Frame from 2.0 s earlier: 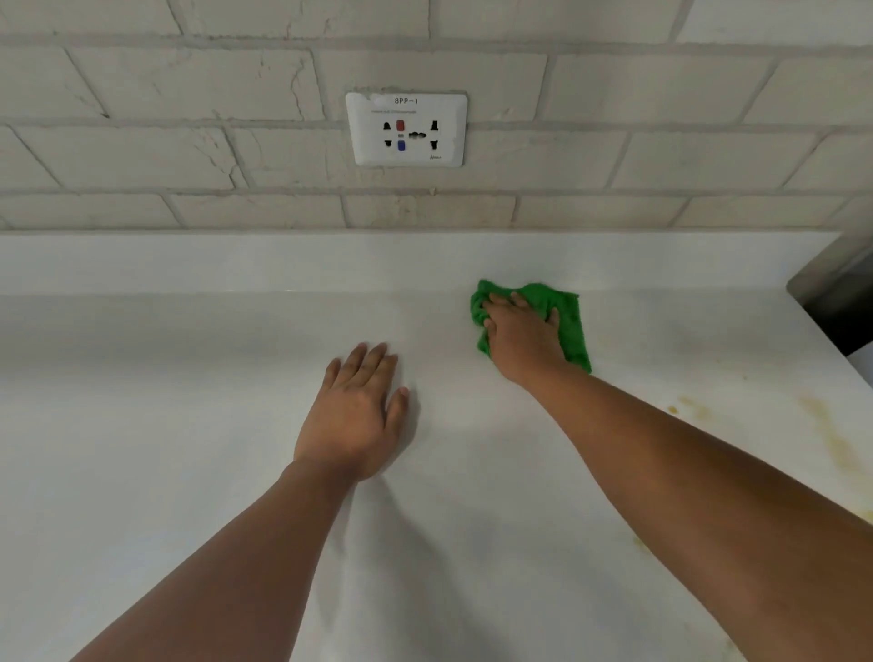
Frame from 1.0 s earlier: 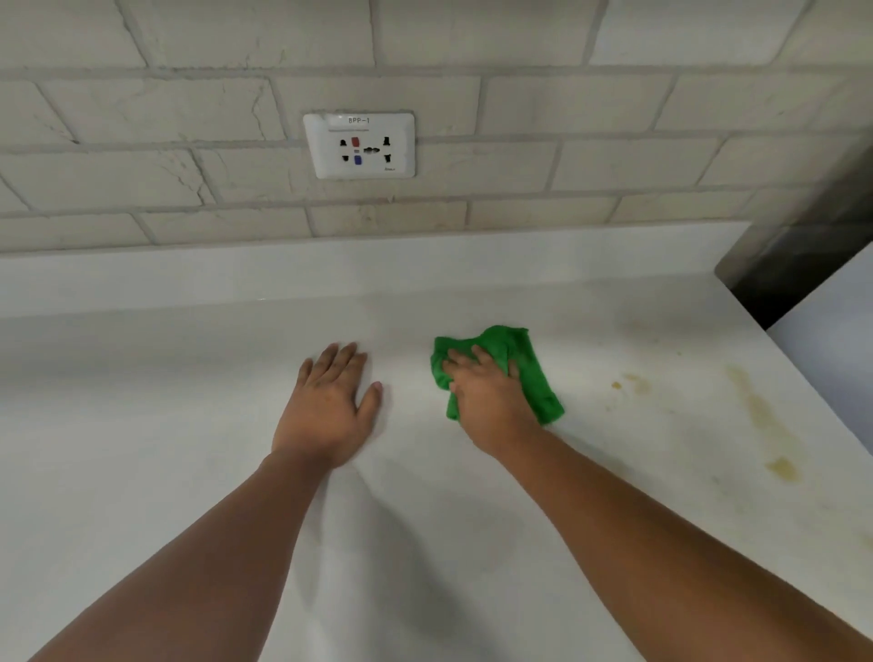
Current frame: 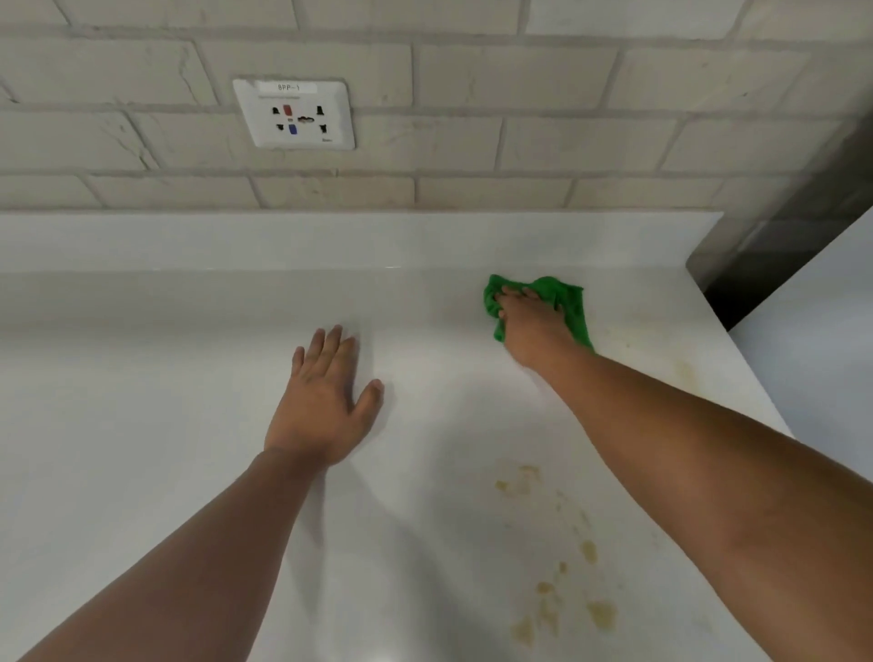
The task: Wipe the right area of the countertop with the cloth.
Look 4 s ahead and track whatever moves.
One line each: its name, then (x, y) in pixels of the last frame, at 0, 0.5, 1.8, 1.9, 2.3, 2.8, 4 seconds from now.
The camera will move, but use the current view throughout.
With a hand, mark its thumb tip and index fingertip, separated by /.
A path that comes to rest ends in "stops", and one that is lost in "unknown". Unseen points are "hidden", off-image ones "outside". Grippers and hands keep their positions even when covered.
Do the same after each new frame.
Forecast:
green cloth: (540, 308) (549, 334) (493, 314) (494, 305) (448, 322) (382, 433) (263, 444)
left hand: (374, 379)/(349, 336) (376, 379)/(351, 340) (375, 376)/(355, 339) (374, 376)/(354, 339) (362, 371)/(331, 321) (349, 379)/(361, 355) (274, 468)/(274, 422)
right hand: (511, 323)/(501, 290) (522, 347)/(506, 314) (459, 326)/(443, 311) (459, 311)/(446, 296) (410, 337)/(391, 320) (396, 384)/(387, 356) (364, 582)/(389, 514)

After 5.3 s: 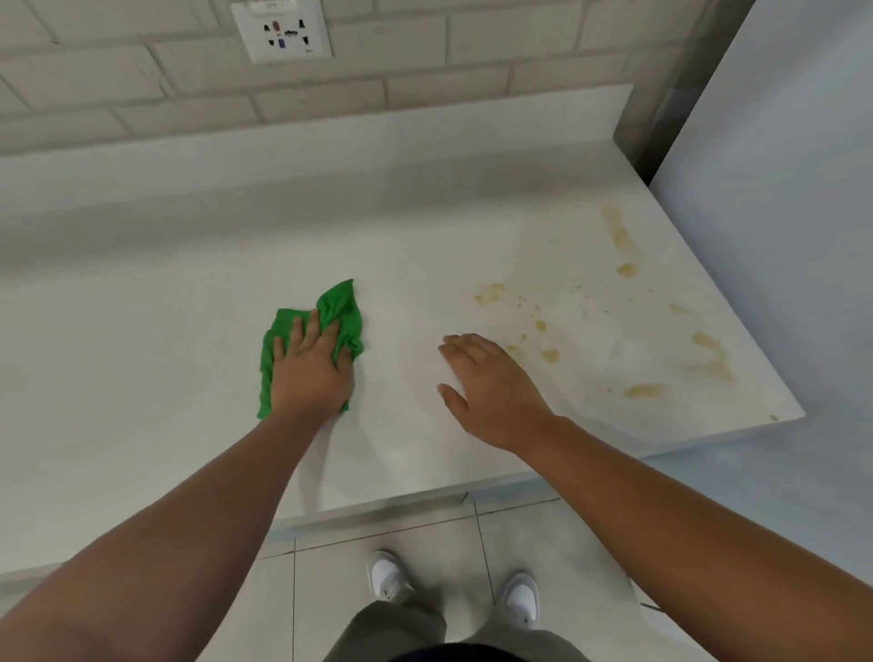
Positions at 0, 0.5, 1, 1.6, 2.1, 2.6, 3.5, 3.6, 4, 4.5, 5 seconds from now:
green cloth: (314, 345) (469, 400) (514, 381) (514, 386) (551, 378) (545, 378) (566, 414) (570, 392) (623, 429) (648, 423) (715, 427)
left hand: (345, 348)/(333, 320) (491, 425)/(497, 390) (540, 400)/(542, 363) (539, 407)/(545, 370) (579, 400)/(581, 363) (573, 397)/(575, 358) (578, 432)/(601, 398) (590, 407)/(603, 370) (625, 453)/(660, 423) (655, 451)/(684, 427) (728, 443)/(751, 406)
right hand: (445, 384)/(445, 344) (579, 400)/(576, 369) (630, 418)/(629, 381) (613, 393)/(611, 352) (629, 404)/(632, 358) (685, 455)/(700, 415) (712, 468)/(719, 435) (719, 467)/(722, 432) (744, 461)/(746, 424) (764, 476)/(764, 441) (768, 476)/(768, 442)

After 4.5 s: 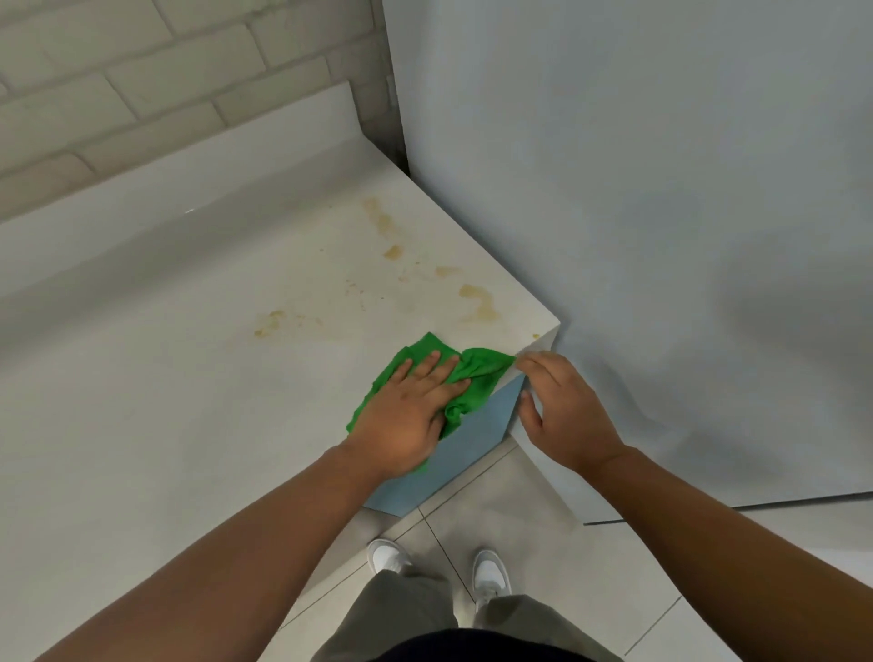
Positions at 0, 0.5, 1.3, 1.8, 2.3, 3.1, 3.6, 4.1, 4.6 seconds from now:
green cloth: (428, 388) (478, 367) (524, 326) (496, 349) (500, 349) (506, 324) (485, 296) (417, 312) (387, 301)
left hand: (438, 411)/(462, 377) (490, 377)/(501, 337) (367, 401)/(379, 368) (368, 411)/(379, 373) (366, 417)/(379, 371) (354, 366)/(360, 334) (254, 330)/(249, 311) (221, 336)/(197, 326) (213, 337)/(195, 328)
right hand: (531, 392)/(522, 362) (523, 393)/(518, 363) (484, 336)/(506, 305) (459, 361)/(480, 327) (468, 362)/(482, 332) (460, 312)/(473, 282) (440, 293)/(441, 268) (372, 338)/(358, 318) (346, 328)/(334, 311)

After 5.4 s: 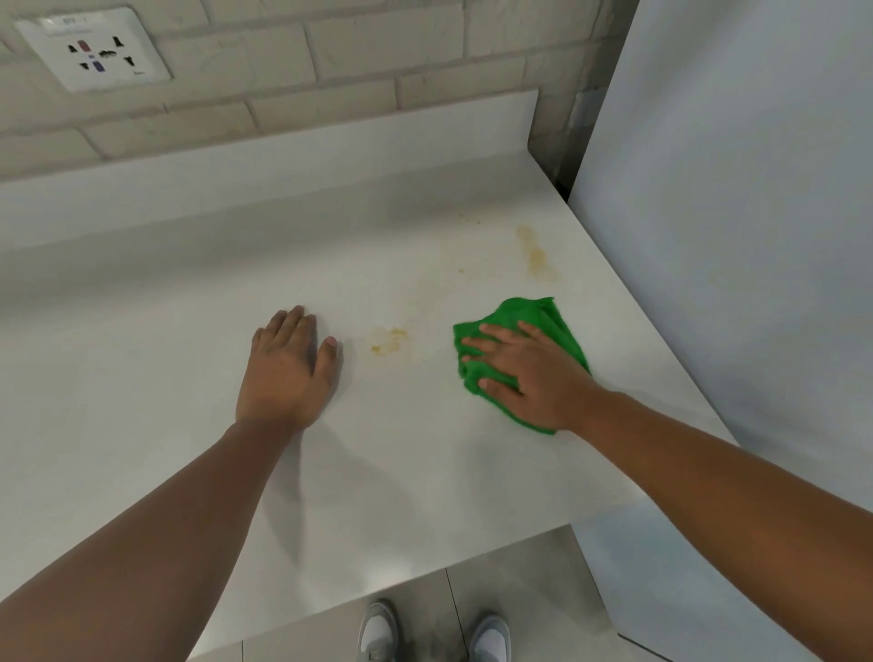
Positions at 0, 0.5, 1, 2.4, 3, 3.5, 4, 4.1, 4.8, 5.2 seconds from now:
green cloth: (521, 358) (424, 344) (438, 325) (466, 286) (468, 243) (455, 205) (457, 202) (481, 195) (485, 185) (485, 262)
left hand: (329, 342)/(310, 323) (317, 337)/(308, 321) (256, 324)/(262, 316) (493, 283)/(492, 255) (496, 241)/(492, 219) (482, 200)/(473, 183) (482, 195)/(476, 179) (510, 191)/(505, 175) (512, 181)/(510, 164) (504, 262)/(512, 246)
right hand: (481, 378)/(465, 349) (369, 362)/(359, 335) (386, 335)/(379, 311) (576, 250)/(589, 234) (575, 247)/(588, 233) (576, 246)/(586, 234) (583, 239)/(589, 239) (587, 235)/(589, 238) (597, 225)/(596, 253) (597, 264)/(599, 275)

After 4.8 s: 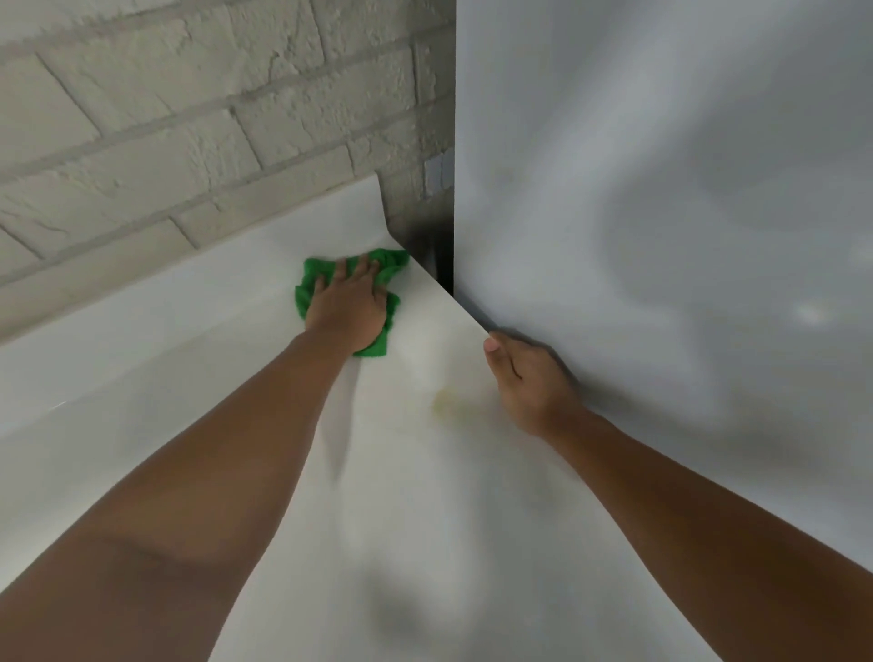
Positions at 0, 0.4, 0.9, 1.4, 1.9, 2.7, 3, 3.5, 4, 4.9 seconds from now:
green cloth: (351, 295) (375, 419) (444, 449) (451, 425) (421, 433) (596, 611) (518, 573) (476, 607) (489, 498) (308, 332)
left hand: (381, 285)/(374, 260) (398, 416)/(403, 380) (477, 448)/(475, 402) (488, 422)/(480, 377) (459, 428)/(441, 387) (650, 628)/(625, 551) (571, 574)/(536, 509) (519, 601)/(502, 533) (531, 506)/(535, 461) (332, 321)/(324, 291)
right hand: (495, 338)/(505, 371) (511, 385)/(517, 392) (553, 449)/(560, 439) (568, 439)/(579, 445) (607, 453)/(586, 452) (726, 612)/(694, 575) (716, 653)/(712, 559) (707, 651)/(708, 549) (561, 431)/(563, 424) (408, 352)/(431, 313)

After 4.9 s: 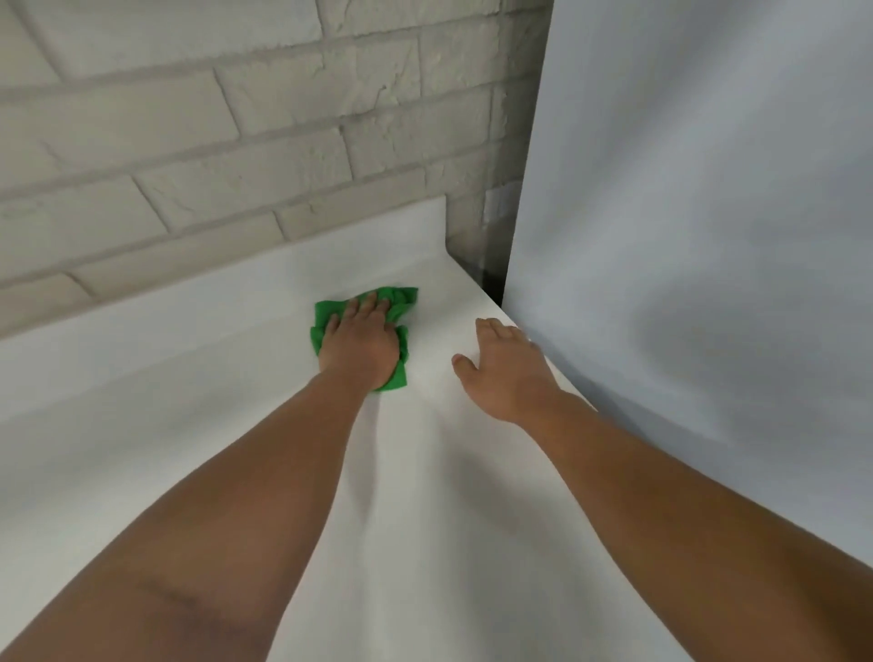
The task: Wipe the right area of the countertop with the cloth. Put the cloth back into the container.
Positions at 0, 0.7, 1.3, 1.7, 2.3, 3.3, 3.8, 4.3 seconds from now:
green cloth: (363, 330) (84, 455) outside outside outside hidden hidden hidden
left hand: (386, 321)/(381, 295) (115, 439)/(105, 410) outside/(281, 660) outside outside unknown
right hand: (458, 352)/(481, 322) (327, 434)/(332, 395) (360, 613)/(349, 550) outside outside unknown

